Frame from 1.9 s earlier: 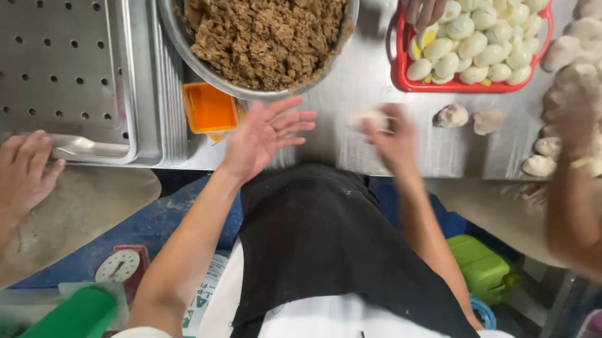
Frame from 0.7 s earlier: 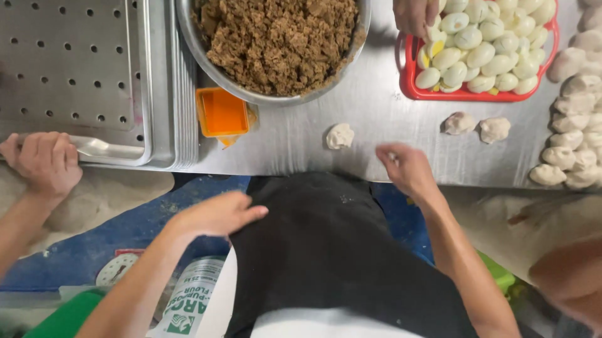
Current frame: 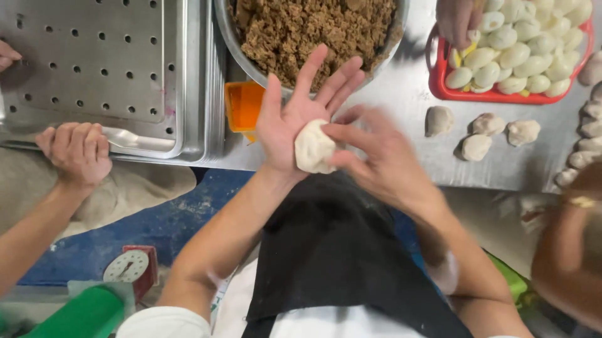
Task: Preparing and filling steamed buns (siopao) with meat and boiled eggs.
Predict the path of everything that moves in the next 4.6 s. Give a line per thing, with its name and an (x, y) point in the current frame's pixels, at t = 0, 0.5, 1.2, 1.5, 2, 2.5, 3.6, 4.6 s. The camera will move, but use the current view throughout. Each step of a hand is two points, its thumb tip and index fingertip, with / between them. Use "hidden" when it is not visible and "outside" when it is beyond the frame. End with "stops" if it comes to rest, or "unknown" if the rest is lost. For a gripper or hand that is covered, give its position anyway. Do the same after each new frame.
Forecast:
white dough piece (bun wrapper): (316, 146) (313, 140) (318, 153) (304, 115) (272, 126) (271, 138) (276, 121) (274, 79)
metal spoon: hidden hidden hidden hidden hidden hidden (319, 96) (328, 70)
left hand: (274, 76)/(335, 50) (283, 89)/(354, 29) (323, 160)/(326, 149) (293, 106)/(306, 104) (266, 129)/(273, 110) (268, 137)/(274, 122) (274, 116)/(276, 105) (262, 70)/(272, 57)
right hand: (333, 151)/(332, 127) (296, 87)/(360, 29) (335, 142)/(334, 130) (331, 125)/(335, 89) outside unknown

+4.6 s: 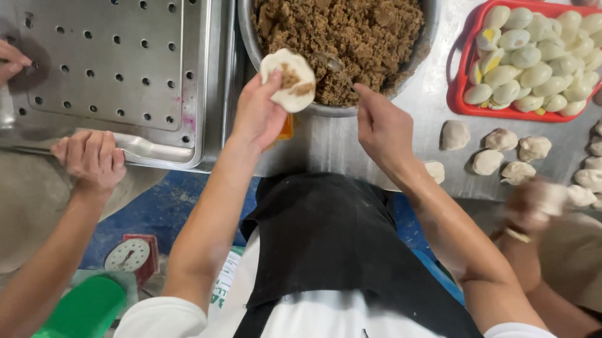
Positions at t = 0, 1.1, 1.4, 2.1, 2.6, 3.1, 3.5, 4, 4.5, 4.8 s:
white dough piece (bun wrapper): (288, 81) (309, 74) (279, 90) (314, 90) (305, 79) (268, 103) (313, 91) (313, 83) (302, 88) (294, 94)
metal spoon: (344, 77) (337, 91) (335, 79) (343, 91) (335, 89) (329, 89) (341, 87) (347, 91) (349, 87) (330, 100)
left hand: (277, 71)/(288, 58) (292, 63)/(304, 49) (275, 80)/(277, 65) (299, 74)/(310, 68) (295, 73)/(302, 61) (271, 94)/(268, 81) (312, 85)/(313, 71) (315, 83)/(310, 61) (296, 78)/(298, 64) (298, 87)/(292, 69)
right hand: (357, 104)/(351, 88) (348, 110)/(344, 89) (341, 95)/(336, 86) (354, 110)/(348, 96) (346, 108)/(341, 91) (338, 91)/(332, 89) (355, 109)/(349, 95) (356, 114)/(352, 95) (361, 114)/(358, 98) (342, 110)/(341, 99)

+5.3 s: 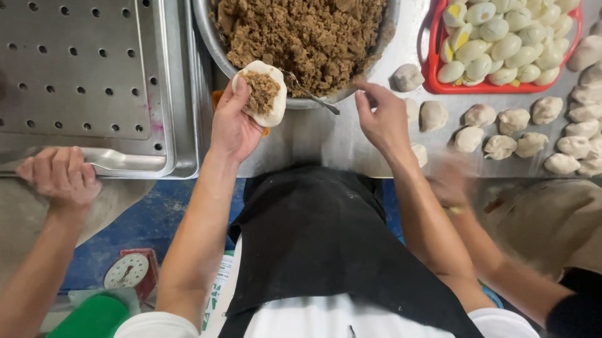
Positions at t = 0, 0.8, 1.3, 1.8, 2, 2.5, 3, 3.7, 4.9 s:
white dough piece (bun wrapper): (260, 93) (279, 94) (288, 96) (277, 98) (278, 96) (287, 99) (287, 99) (288, 99) (298, 126)
left hand: (238, 79)/(255, 67) (258, 81)/(274, 69) (262, 78)/(283, 71) (259, 84)/(272, 72) (260, 84)/(272, 71) (269, 84)/(283, 74) (270, 84)/(283, 74) (272, 87)/(284, 75) (295, 115)/(301, 99)
right hand: (358, 93)/(359, 81) (364, 102)/(362, 93) (389, 104)/(385, 96) (476, 62)/(501, 56) (473, 63)/(503, 60) (474, 62)/(492, 56) (492, 65)/(499, 61) (489, 59)/(499, 59) (373, 113)/(383, 100)

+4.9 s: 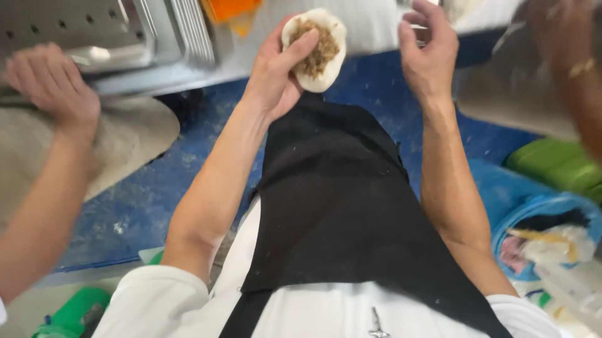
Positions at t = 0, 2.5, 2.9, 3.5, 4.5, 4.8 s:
white dough piece (bun wrapper): (314, 50) (453, 141) (449, 139) (456, 123) (412, 81) (398, 70)
stack of white paper liners: hidden hidden hidden hidden (498, 41) outside
stack of white paper liners: hidden hidden hidden hidden (536, 22) outside
left hand: (308, 34)/(314, 15) (455, 136)/(454, 125) (452, 134)/(450, 123) (460, 119)/(456, 105) (412, 77)/(408, 58) (392, 61)/(386, 45)
right hand: (405, 24)/(417, 2) (561, 40)/(574, 31) unknown

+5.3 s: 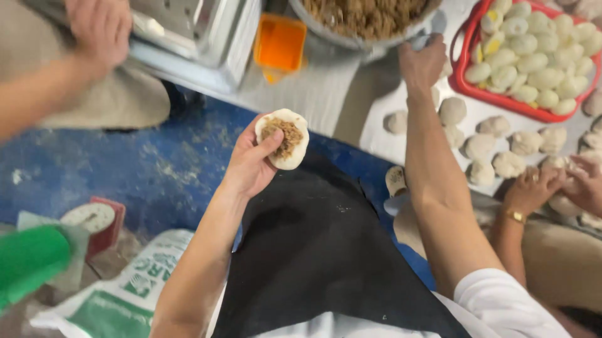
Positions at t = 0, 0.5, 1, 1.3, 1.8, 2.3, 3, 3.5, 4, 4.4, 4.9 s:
white dough piece (bun wrapper): (283, 139) (264, 70) (249, 57) (244, 58) (244, 55) (254, 61) (258, 57) (259, 51) (277, 50) (268, 59) (269, 61)
stack of white paper liners: (420, 41) (391, 76) (307, 50) (298, 47) (288, 17) stops
stack of white paper liners: (434, 23) outside outside outside outside outside hidden hidden hidden hidden hidden
white paper liner: hidden hidden hidden hidden (317, 132) (318, 112) (315, 96) stops
boiled egg wedge: hidden hidden hidden hidden hidden hidden (458, 94) (466, 96) (351, 120) (352, 115) (371, 119)
boiled egg wedge: hidden hidden hidden hidden hidden hidden hidden hidden (343, 78) (330, 62) (325, 49)
left hand: (278, 133)/(280, 116) (260, 59)/(264, 43) (244, 45)/(249, 28) (237, 50)/(244, 33) (239, 47)/(246, 31) (238, 44)/(254, 34) (255, 50)/(262, 34) (254, 46)/(258, 28) (256, 26)/(279, 26) (248, 34)/(272, 32) (252, 39)/(273, 38)
right hand: (407, 43)/(428, 38) (389, 91)/(422, 80) (306, 111)/(332, 78) (317, 115)/(320, 110) (338, 131)/(337, 132) (337, 116)/(329, 122) (451, 94)/(447, 94) (456, 90)/(479, 96) (344, 123)/(360, 111) (345, 118)/(358, 105) (364, 110)/(372, 100)

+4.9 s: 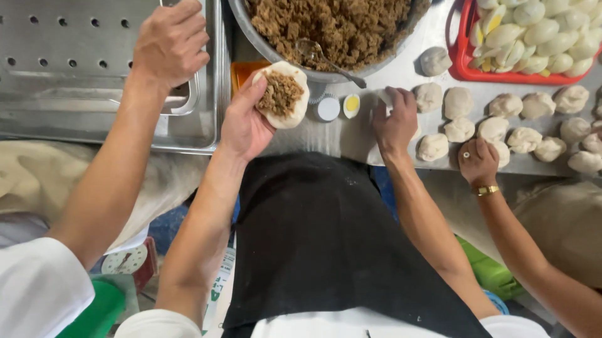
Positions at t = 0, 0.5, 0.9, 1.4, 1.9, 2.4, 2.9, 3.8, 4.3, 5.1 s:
white dough piece (bun wrapper): (281, 95) (294, 103) (323, 108) (323, 113) (317, 98) (331, 100) (332, 112) (341, 130) (337, 114) (347, 109)
boiled egg wedge: (388, 110) (394, 107) (333, 102) (322, 108) (310, 97) (325, 103) (323, 106) (332, 113) (337, 117) hidden
left hand: (260, 81)/(279, 71) (276, 89)/(294, 80) (318, 105)/(325, 85) (327, 115)/(328, 88) (315, 100)/(312, 71) (331, 108)/(326, 75) (340, 114)/(343, 88) (335, 135)/(354, 114) (328, 110)/(334, 89) (329, 109)/(340, 94)
right hand: (379, 103)/(385, 90) (392, 109)/(394, 101) (345, 116)/(351, 104) (347, 125)/(343, 108) (357, 116)/(360, 105) (353, 112)/(358, 103) (361, 117)/(369, 106) (352, 141)/(353, 122) (348, 132)/(354, 119) (352, 125)/(358, 104)

